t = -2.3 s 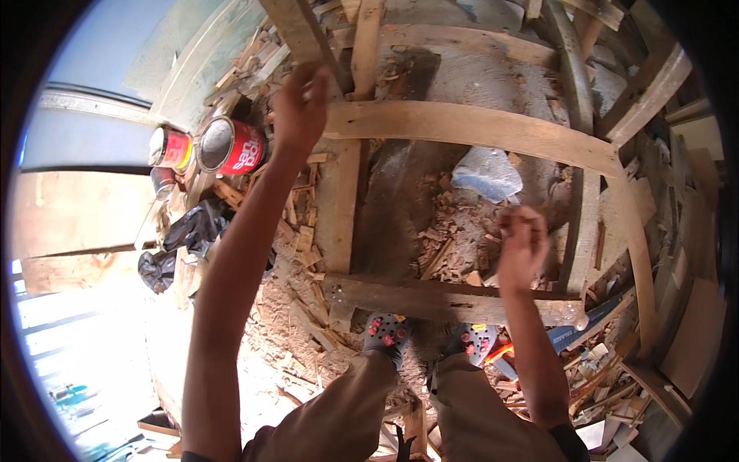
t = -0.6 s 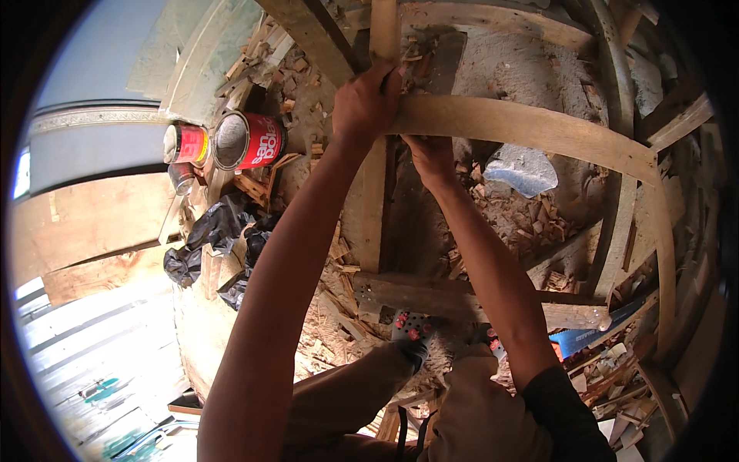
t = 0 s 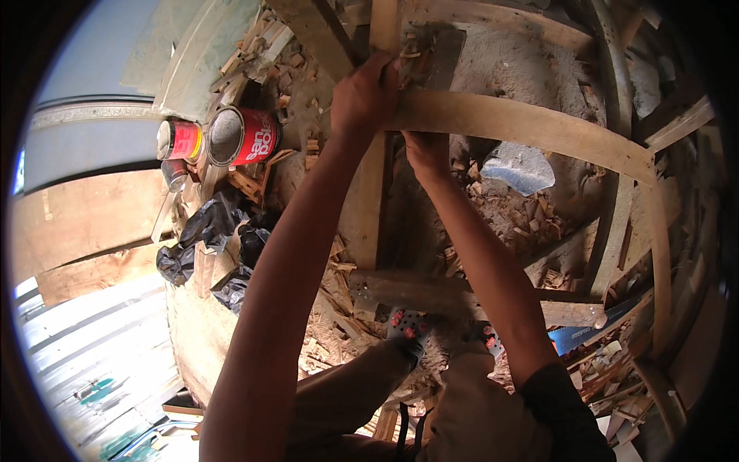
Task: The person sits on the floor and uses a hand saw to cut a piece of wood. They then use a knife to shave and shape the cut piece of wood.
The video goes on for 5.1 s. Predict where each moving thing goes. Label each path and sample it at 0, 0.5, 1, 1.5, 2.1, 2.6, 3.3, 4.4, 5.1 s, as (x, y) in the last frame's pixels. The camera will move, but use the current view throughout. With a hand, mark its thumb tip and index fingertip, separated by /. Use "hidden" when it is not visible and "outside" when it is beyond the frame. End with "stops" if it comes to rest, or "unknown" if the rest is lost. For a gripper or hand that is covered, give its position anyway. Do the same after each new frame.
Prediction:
wooden plank with nail holes: (514, 120) (509, 119) (507, 120) (509, 120) (516, 122) (533, 123) (517, 132) stops
left hand: (395, 65)/(390, 66) (389, 64)/(385, 63) (388, 65)/(384, 64) (385, 66)/(381, 65) (388, 68)/(384, 67) (392, 60)/(387, 53) (579, 113)/(550, 115) (582, 112)/(552, 114) (584, 110)/(555, 110)
right hand: (398, 115)/(402, 106) (401, 136)/(403, 129) (402, 160)/(400, 152) (396, 167)/(395, 156) (403, 178)/(400, 172) (573, 181)/(570, 178) (592, 153)/(591, 151) (600, 172)/(596, 165) (604, 191)/(600, 186)

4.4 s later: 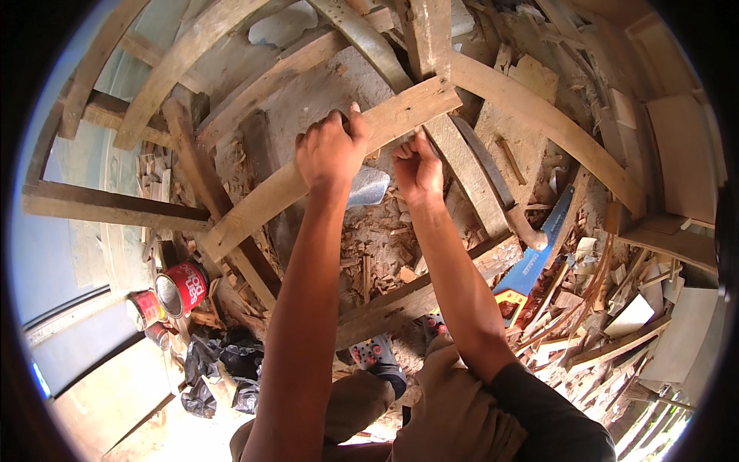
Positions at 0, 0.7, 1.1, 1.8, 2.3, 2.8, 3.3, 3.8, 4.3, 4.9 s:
wooden plank with nail holes: (329, 166) (328, 166) (327, 167) (310, 255) outside outside hidden hidden hidden (312, 332)
left hand: (354, 111)/(342, 131) (355, 107)/(341, 126) (389, 147)/(360, 114) (296, 160)/(378, 190) outside/(437, 459) unknown
right hand: (423, 133)/(417, 129) (438, 145)/(432, 144) (447, 229)/(442, 229) (519, 266)/(505, 269) (530, 271)/(529, 271) (527, 249)/(527, 252) (652, 377)/(629, 331) outside/(437, 443) outside (552, 293)/(604, 225)

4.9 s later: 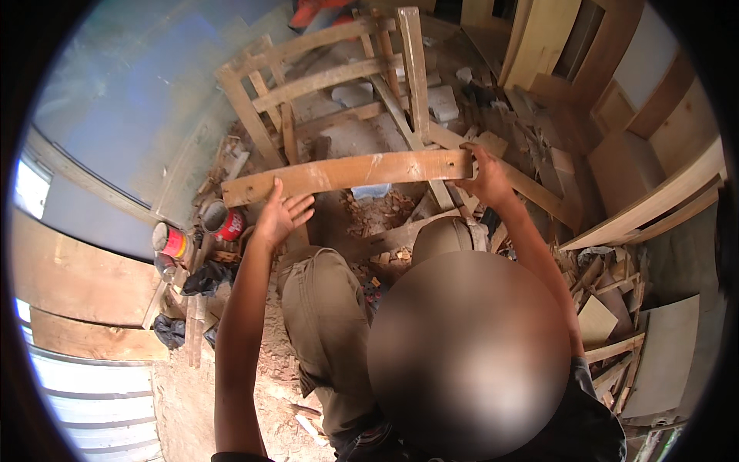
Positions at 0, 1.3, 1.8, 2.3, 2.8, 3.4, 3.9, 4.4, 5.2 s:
wooden plank with nail holes: (349, 172) (385, 245) (383, 245) (389, 246) (390, 244) (367, 185) (384, 246) (382, 249) (388, 248)
hand saw with orange handle: (479, 249) (479, 249) (475, 260) (477, 259) (513, 252) (514, 242) (491, 245) (453, 263) (459, 227)
left hand: (275, 178)/(297, 190) (429, 250)/(426, 218) (434, 244)/(427, 220) (445, 242)/(436, 219) (436, 245)/(428, 220) (294, 119)/(290, 130) (300, 260)/(315, 268) (349, 258)/(341, 269) (428, 247)/(415, 222)
right hand: (454, 184)/(464, 146) (465, 305)/(476, 308) (465, 303)/(461, 321) (477, 302)/(469, 311) (524, 316)/(522, 317) (529, 291)/(516, 303) (494, 304)/(492, 303) (460, 317)/(463, 313) (471, 279)/(472, 283)

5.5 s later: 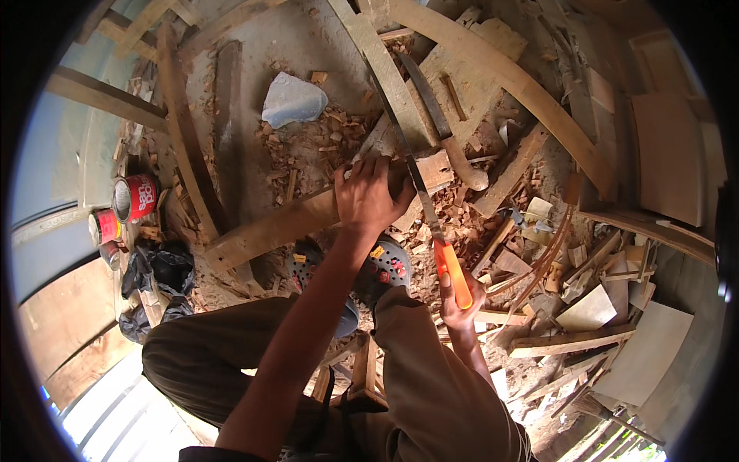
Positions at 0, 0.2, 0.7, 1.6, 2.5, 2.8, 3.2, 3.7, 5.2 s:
hand saw with orange handle: (428, 208) (430, 209) (436, 219) (445, 252) (458, 267) (491, 244) (434, 203) (437, 218) (444, 244)
left hand: (405, 181)/(386, 159) (410, 178)/(389, 164) (410, 182)/(388, 159) (395, 174)/(386, 170) (378, 160)/(374, 163) (373, 152)/(369, 161) stops
right hand: (443, 273)/(446, 274) (441, 276)/(445, 271) (449, 300)/(453, 296) (456, 324)/(455, 311) (462, 329)/(460, 327) (494, 342)/(484, 336) (450, 283)/(451, 288) (445, 295)/(450, 299) (455, 299)/(456, 290)

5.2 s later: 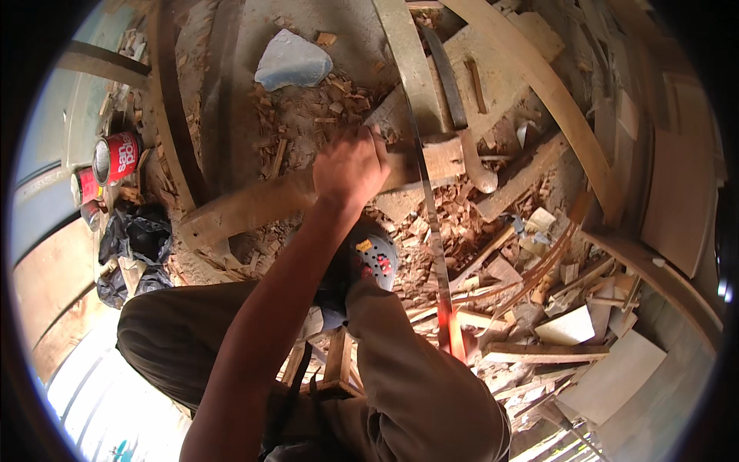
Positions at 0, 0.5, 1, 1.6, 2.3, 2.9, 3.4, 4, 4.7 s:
hand saw with orange handle: (436, 243) (438, 241) (450, 256) (438, 192) (442, 248) (442, 203) (425, 203) (434, 270) (417, 202)
left hand: (373, 134)/(366, 144) (375, 132)/(367, 140) (377, 128)/(368, 135) (372, 129)/(364, 137) (372, 131)/(362, 140) (373, 133)/(363, 141) (381, 156)/(368, 156) (374, 200)/(380, 159) (368, 194)/(367, 163)
right hand: (440, 304)/(442, 294) (437, 310)/(438, 309) (445, 294)/(449, 284) (458, 278)/(456, 252) (450, 296)/(446, 292) (448, 285)/(447, 287) (422, 295)/(425, 288) (422, 319)/(425, 315) (420, 278)/(422, 281)

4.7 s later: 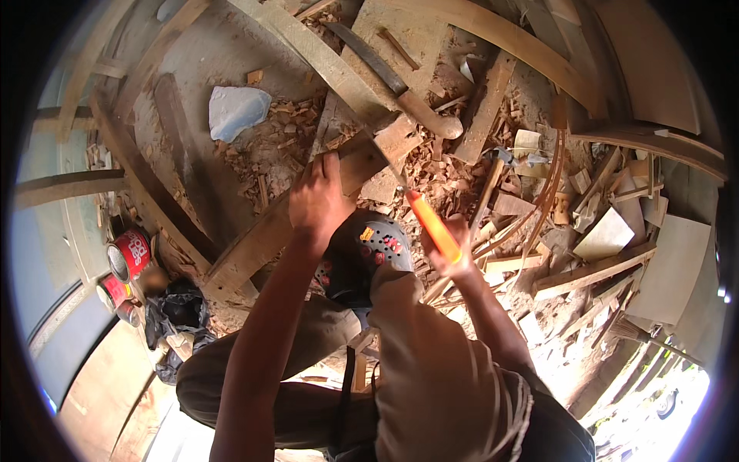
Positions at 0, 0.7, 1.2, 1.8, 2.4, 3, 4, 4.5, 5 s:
wooden plank with nail holes: (306, 202) (309, 203) (309, 202) (307, 201) (309, 202) (311, 198) (259, 117) (278, 98) (273, 99)
hand saw with orange handle: (395, 173) (445, 230) (437, 206) (396, 155) (439, 209) (433, 216) (397, 133) (386, 125) (386, 123)
left hand: (349, 186)/(334, 159) (348, 189)/(341, 160) (353, 192)/(341, 158) (352, 185)/(337, 154) (347, 184)/(340, 153) (359, 182)/(335, 145) (331, 97)/(293, 66) (299, 50)/(290, 73) (291, 51)/(290, 67)
right hand: (428, 242)/(431, 244) (472, 294)/(466, 277) (464, 281)/(464, 271) (432, 239)/(432, 240) (465, 279)/(461, 272) (459, 284)/(455, 275) (430, 215)/(429, 214) (413, 206)/(418, 209) (404, 214)/(410, 215)

